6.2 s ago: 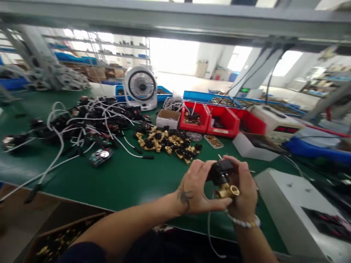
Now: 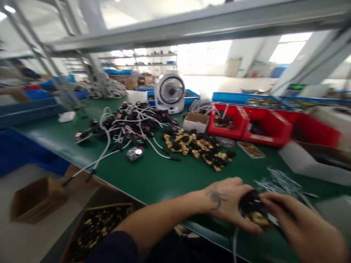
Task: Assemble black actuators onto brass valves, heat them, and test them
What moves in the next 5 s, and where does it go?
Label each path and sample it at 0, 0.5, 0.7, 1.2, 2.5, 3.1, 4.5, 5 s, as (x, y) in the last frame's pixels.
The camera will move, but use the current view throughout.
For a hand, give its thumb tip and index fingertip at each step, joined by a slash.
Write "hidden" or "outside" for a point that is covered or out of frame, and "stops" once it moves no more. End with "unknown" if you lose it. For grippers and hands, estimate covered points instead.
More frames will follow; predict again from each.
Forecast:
black actuator with brass valve and white cable: (256, 209) (278, 223) (283, 226) (275, 224) (259, 208) (258, 211) (259, 212) (256, 212)
dark gray mallet: (326, 156) (326, 156) (326, 156) (326, 156) hidden (324, 222) outside (310, 236)
small metal retaining pin: hidden (302, 226) (297, 227) (288, 223) hidden hidden hidden hidden
left hand: (266, 242)/(257, 200) (286, 257)/(280, 203) (287, 260)/(282, 203) (286, 256)/(278, 205) (266, 231)/(258, 199) (266, 233)/(259, 199) (267, 237)/(261, 202) (266, 236)/(261, 203)
right hand: (269, 202)/(264, 202) (324, 232)/(315, 229) (315, 231)/(307, 230) (304, 224)/(292, 226) unknown

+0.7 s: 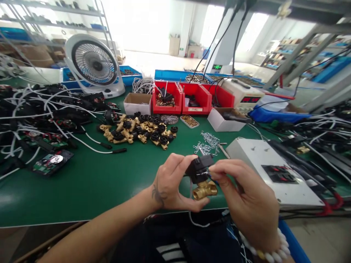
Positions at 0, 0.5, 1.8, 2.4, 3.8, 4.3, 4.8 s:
black actuator with brass valve and white cable: (201, 175) (197, 176) (192, 166) stops
dark gray mallet: (234, 116) (234, 116) hidden (222, 160) (288, 139) (215, 174) (222, 165)
left hand: (205, 198)/(199, 158) (204, 195)/(198, 160) (197, 182)/(191, 160) (197, 183)/(192, 159) (197, 186)/(193, 161) stops

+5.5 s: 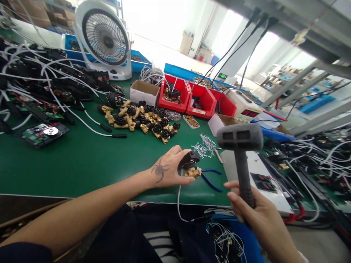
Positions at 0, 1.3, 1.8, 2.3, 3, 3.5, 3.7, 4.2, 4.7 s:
black actuator with brass valve and white cable: (190, 164) hidden hidden (188, 178) (194, 167) stops
dark gray mallet: (241, 152) (173, 144) (177, 144) (175, 144) (263, 169) (255, 165) (249, 167) (237, 167) (230, 169)
right hand: (226, 189)/(224, 190) (190, 172)/(192, 168) (190, 177)/(191, 167) (186, 173)/(196, 175) (271, 202)/(258, 218) (261, 195)/(256, 218) (261, 197)/(259, 220) (251, 194)/(250, 215) (246, 195)/(250, 216)

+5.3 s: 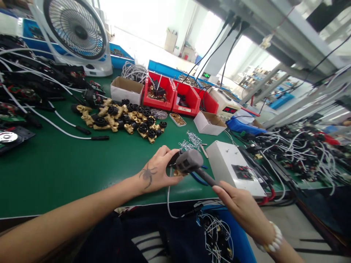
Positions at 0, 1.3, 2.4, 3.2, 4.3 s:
black actuator with brass valve and white cable: (177, 164) (178, 164) (181, 165) (176, 164) (182, 160)
dark gray mallet: (196, 168) (195, 166) (219, 157) (193, 167) (217, 118)
left hand: (182, 176)/(183, 151) (183, 178)/(184, 155) (184, 178)/(184, 155) (185, 178)/(184, 156) (190, 181)/(182, 157)
right hand: (217, 189)/(228, 204) (216, 184)/(227, 201) (224, 179)/(230, 199) (210, 185)/(220, 200) (188, 160)/(186, 141)

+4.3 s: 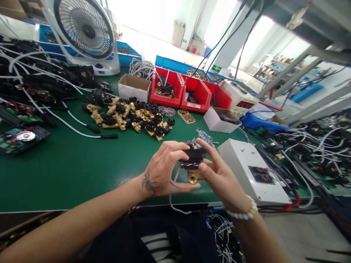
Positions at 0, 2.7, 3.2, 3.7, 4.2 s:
black actuator with brass valve and white cable: (192, 161) (167, 133) (171, 136) (176, 139) (180, 142)
left hand: (201, 184)/(192, 158) (172, 128)/(178, 130) unknown

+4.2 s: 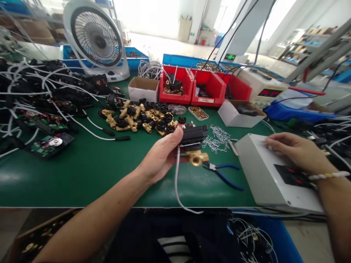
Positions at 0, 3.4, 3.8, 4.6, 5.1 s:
black actuator with brass valve and white cable: (192, 142) (172, 143) (186, 141) (187, 144) (189, 146)
left hand: (182, 125)/(197, 133) (166, 127)/(187, 132) (184, 129)/(190, 133) (187, 133)/(190, 137) (191, 135)/(191, 138)
right hand: (264, 141)/(266, 143) (264, 131)/(266, 144) (261, 130)/(265, 143) (272, 193)/(256, 178) (225, 213)/(221, 210)

